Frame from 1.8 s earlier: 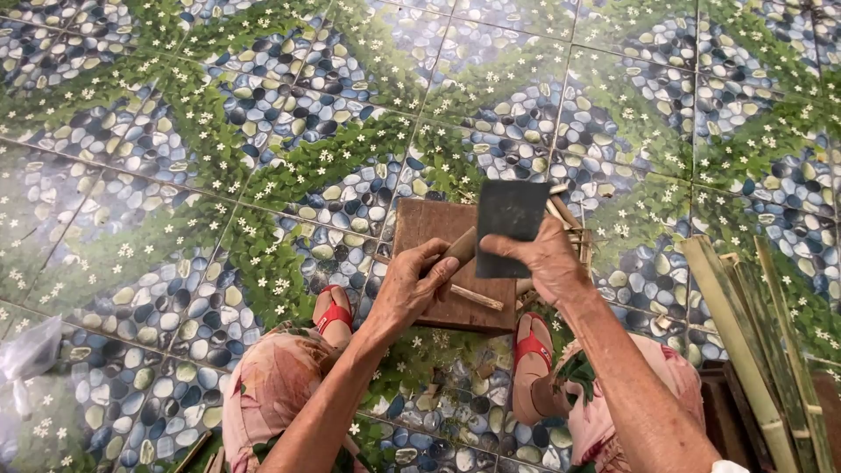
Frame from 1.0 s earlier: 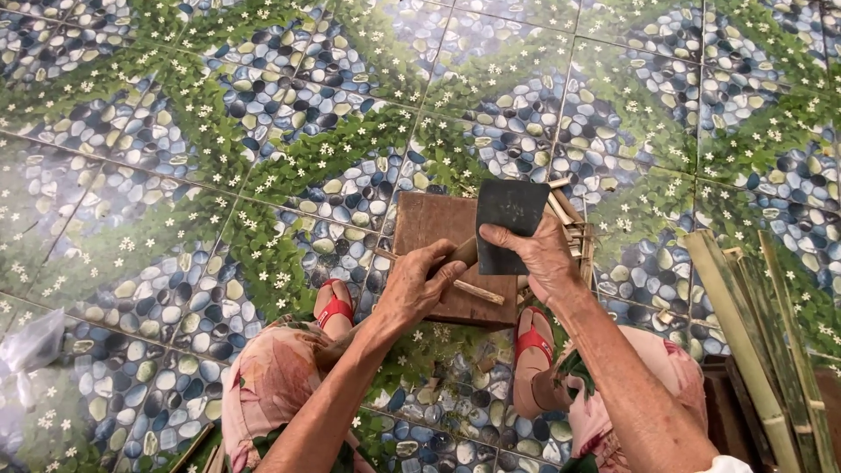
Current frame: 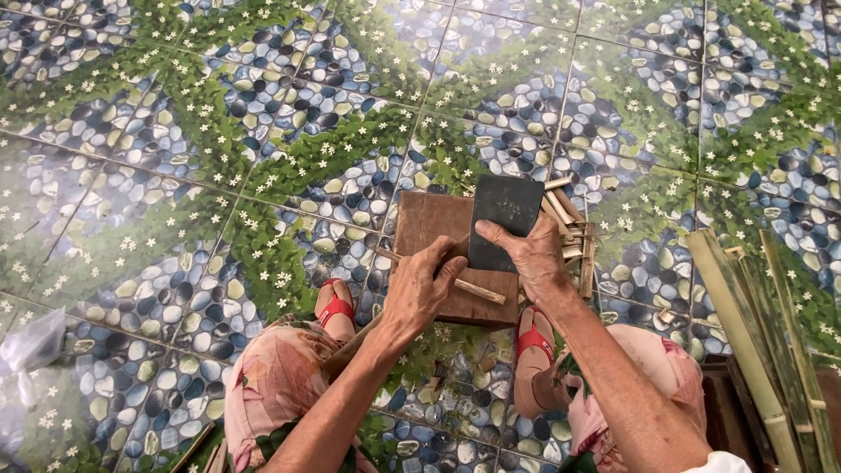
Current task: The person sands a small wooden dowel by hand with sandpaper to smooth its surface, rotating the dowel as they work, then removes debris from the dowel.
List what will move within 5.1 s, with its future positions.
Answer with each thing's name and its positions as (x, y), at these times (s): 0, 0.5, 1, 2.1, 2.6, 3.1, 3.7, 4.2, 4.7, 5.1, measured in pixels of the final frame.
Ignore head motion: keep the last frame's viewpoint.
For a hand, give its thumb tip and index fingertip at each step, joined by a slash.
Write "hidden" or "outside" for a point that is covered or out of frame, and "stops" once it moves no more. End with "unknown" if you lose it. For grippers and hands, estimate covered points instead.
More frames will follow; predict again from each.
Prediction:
dark sandpaper sheet: (505, 223) (508, 223) (506, 227) (526, 212) (530, 208) (538, 200) (504, 226) (537, 207) (435, 309) (431, 308)
brown bamboo dowel: (409, 296) (419, 279) (411, 289) (395, 218) (438, 242) (446, 264) (434, 269) (437, 264) (408, 232) (401, 251)
left hand: (464, 259)/(464, 258) (457, 256)/(462, 266) (456, 258)/(461, 262) (399, 215)/(407, 194) (441, 237)/(455, 227) (457, 249)/(471, 257) (453, 253)/(463, 254) (471, 265)/(463, 229) (400, 216)/(392, 196) (373, 200)/(383, 202)
right hand: (477, 224)/(490, 211) (483, 230)/(492, 213) (488, 231)/(492, 217) (502, 208)/(518, 201) (512, 205)/(521, 197) (520, 198)/(526, 190) (481, 230)/(503, 230) (514, 205)/(525, 192) (426, 327)/(427, 306) (433, 320)/(440, 306)

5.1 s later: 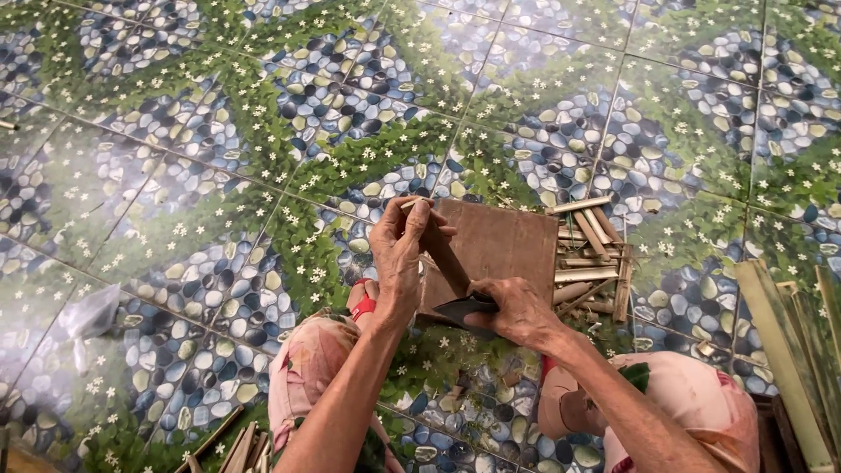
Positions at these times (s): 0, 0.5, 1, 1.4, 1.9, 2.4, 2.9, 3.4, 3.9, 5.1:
dark sandpaper sheet: (465, 313) (472, 304) (563, 224) (563, 239) (560, 236) (556, 234) (559, 231) (558, 234) (559, 233) (555, 226)
brown bamboo dowel: (442, 254) (454, 235) (467, 275) (462, 287) (466, 282) (459, 289) (456, 293) (464, 282) (466, 279) (461, 286)
left hand: (419, 203)/(428, 205) (440, 208)/(457, 200) (503, 260)/(497, 266) (504, 266)/(491, 275) (503, 267)/(491, 277) (508, 271)/(494, 271) (514, 274)/(501, 277) (505, 263)/(493, 275) stops
right hand: (467, 325)/(474, 311) (464, 316)/(469, 299) (534, 225)/(549, 207) (538, 238)/(550, 217) (536, 228)/(546, 218) (531, 226)/(542, 216) (536, 224)/(546, 215) (534, 234)/(542, 218) (537, 233)/(544, 217) (534, 224)/(541, 213)

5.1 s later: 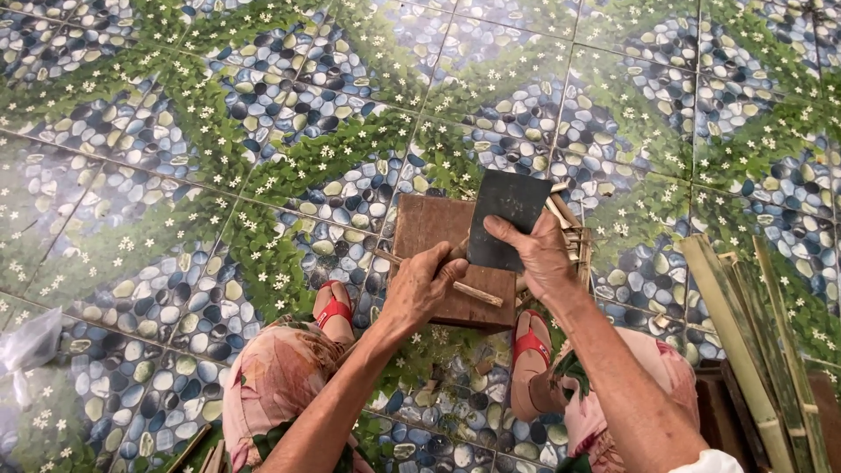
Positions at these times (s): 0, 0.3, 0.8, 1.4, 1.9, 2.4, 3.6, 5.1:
dark sandpaper sheet: (507, 219) (507, 221) (508, 220) (505, 221) (508, 217) (549, 212) (433, 319) (524, 223)
brown bamboo dowel: (418, 286) (420, 283) (420, 289) (422, 286) (426, 284) (425, 282) (412, 249) (446, 284)
left hand: (465, 260)/(453, 276) (463, 262)/(454, 273) (472, 264)/(460, 271) (467, 263)/(459, 275) (468, 263)/(456, 275) (466, 262)/(461, 278) (394, 208)/(398, 176) (472, 260)/(476, 261)
right hand: (486, 219)/(493, 207) (486, 222)/(494, 206) (486, 218)/(495, 206) (486, 222)/(492, 210) (486, 213)/(491, 204) (535, 201)/(545, 202) (418, 332)/(426, 315) (502, 219)/(516, 211)

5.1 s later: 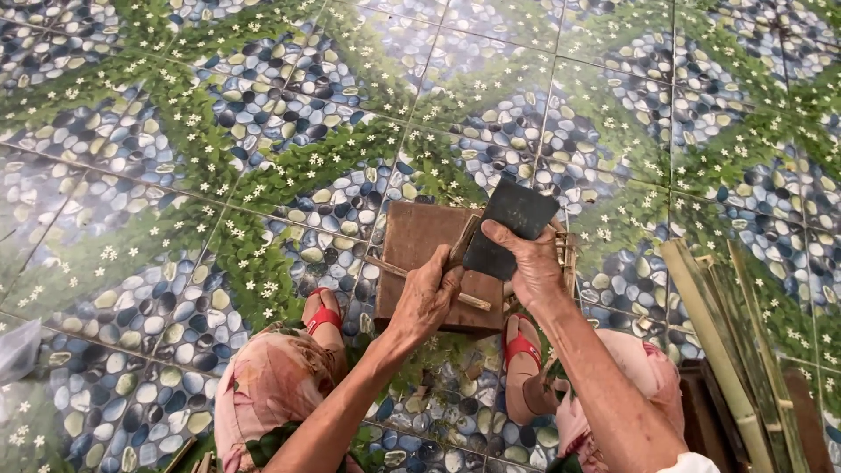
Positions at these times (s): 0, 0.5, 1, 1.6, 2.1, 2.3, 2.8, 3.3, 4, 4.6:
dark sandpaper sheet: (509, 229) (501, 228) (537, 213) (490, 220) (487, 221) (483, 219) (492, 214) (495, 213) (480, 220) (481, 219)
brown bamboo dowel: (434, 289) (436, 300) (455, 308) (427, 316) (433, 316) (438, 319) (440, 315) (436, 317) (436, 321) (431, 321)
left hand: (459, 265)/(463, 267) (461, 270)/(464, 274) (477, 286)/(478, 293) (458, 267)/(464, 274) (455, 264)/(465, 272) (458, 265)/(468, 272) (466, 265)/(471, 265) (467, 272)/(471, 278) (456, 266)/(464, 276) (459, 265)/(465, 278)
right hand: (487, 225)/(501, 217) (471, 222)/(485, 215) (523, 188)/(542, 200) (456, 214)/(470, 206) (457, 213)/(466, 209) (457, 207)/(469, 213) (469, 205)/(474, 213) (468, 202)/(473, 211) (466, 211)/(462, 217) (462, 201)/(461, 212)

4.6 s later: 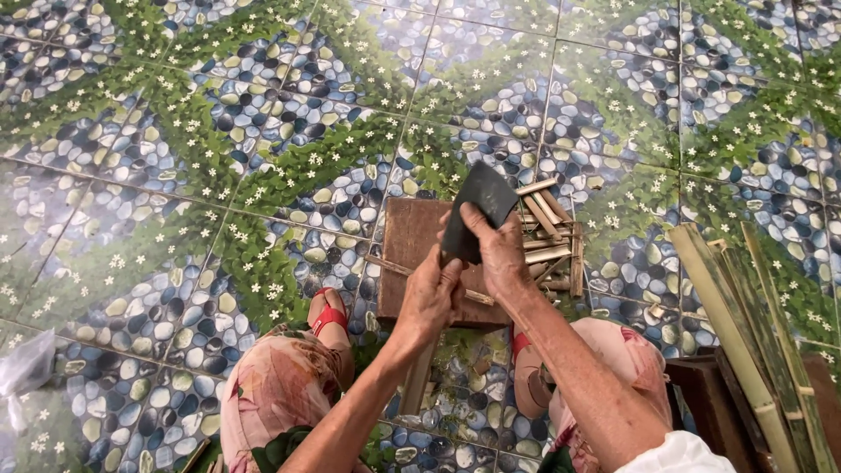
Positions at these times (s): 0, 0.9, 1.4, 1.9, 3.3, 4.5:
dark sandpaper sheet: (478, 210) (494, 224) (420, 313) (416, 318) (493, 222) (488, 234)
brown bamboo dowel: (432, 315) (414, 274) (380, 236) (375, 256) (396, 287) (390, 286)
left hand: (458, 258)/(465, 270) (410, 223)/(426, 234) (357, 208)/(363, 180) (329, 198)/(355, 206) (446, 262)/(444, 255) (438, 258)/(435, 254)
right hand: (458, 192)/(458, 204) (471, 225)/(478, 204) (405, 322)/(402, 308) (403, 325)/(412, 323) (469, 217)/(476, 210) (466, 231)/(477, 220)

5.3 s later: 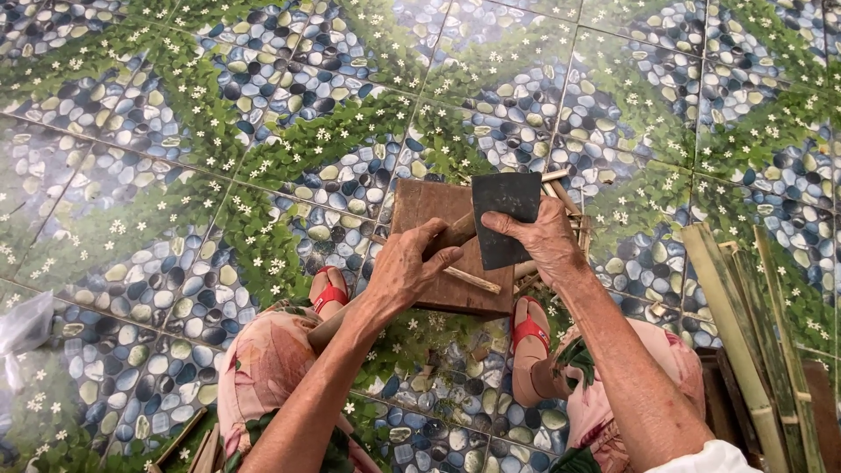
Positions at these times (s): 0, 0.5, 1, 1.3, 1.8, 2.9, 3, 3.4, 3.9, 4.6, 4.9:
left hand: (462, 250)/(452, 233) (464, 252)/(456, 234) (472, 260)/(467, 251) (461, 249)/(457, 237) (463, 250)/(459, 240) (474, 256)/(468, 247) (473, 253)/(467, 244) stops

